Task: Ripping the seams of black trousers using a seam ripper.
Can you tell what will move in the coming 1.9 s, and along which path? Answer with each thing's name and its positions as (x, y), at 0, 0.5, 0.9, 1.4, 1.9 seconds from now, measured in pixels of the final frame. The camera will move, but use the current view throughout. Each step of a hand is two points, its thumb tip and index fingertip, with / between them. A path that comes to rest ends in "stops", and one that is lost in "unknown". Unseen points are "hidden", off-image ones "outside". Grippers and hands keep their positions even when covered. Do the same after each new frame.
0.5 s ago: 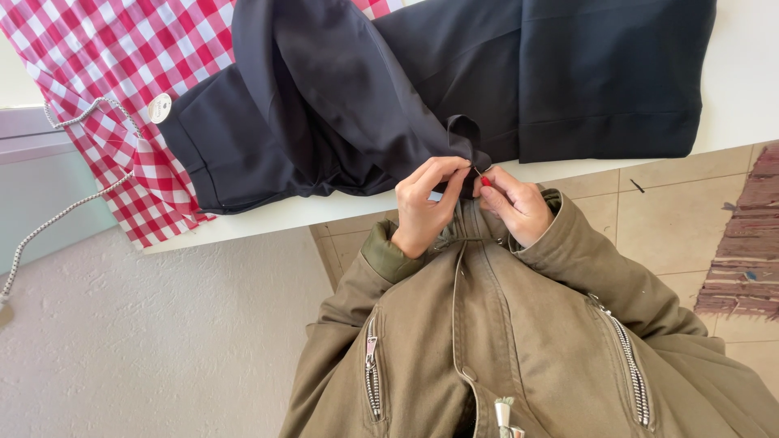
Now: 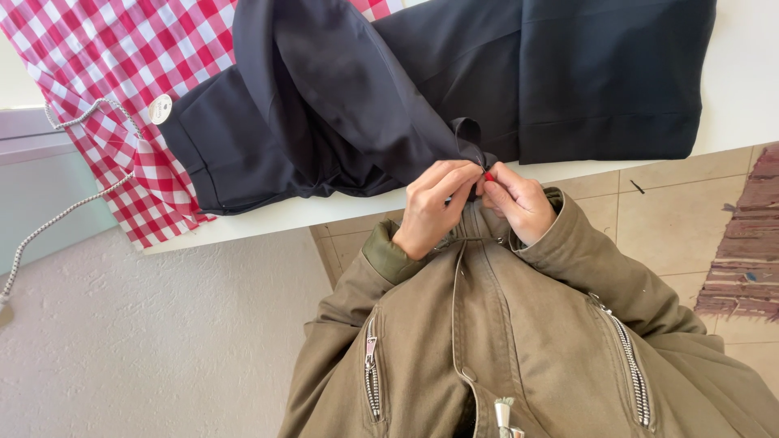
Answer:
red seam ripper: (488, 176) (519, 155) (496, 181) (516, 166) (490, 127)
left hand: (471, 175)/(476, 168) (467, 167)/(468, 159) (470, 173)/(466, 159) (463, 162)/(464, 154) (445, 159)/(446, 138)
right hand: (487, 185)/(482, 193) (491, 160)/(500, 160) (479, 175)/(483, 168) (491, 168)/(497, 169) (468, 151)/(464, 139)

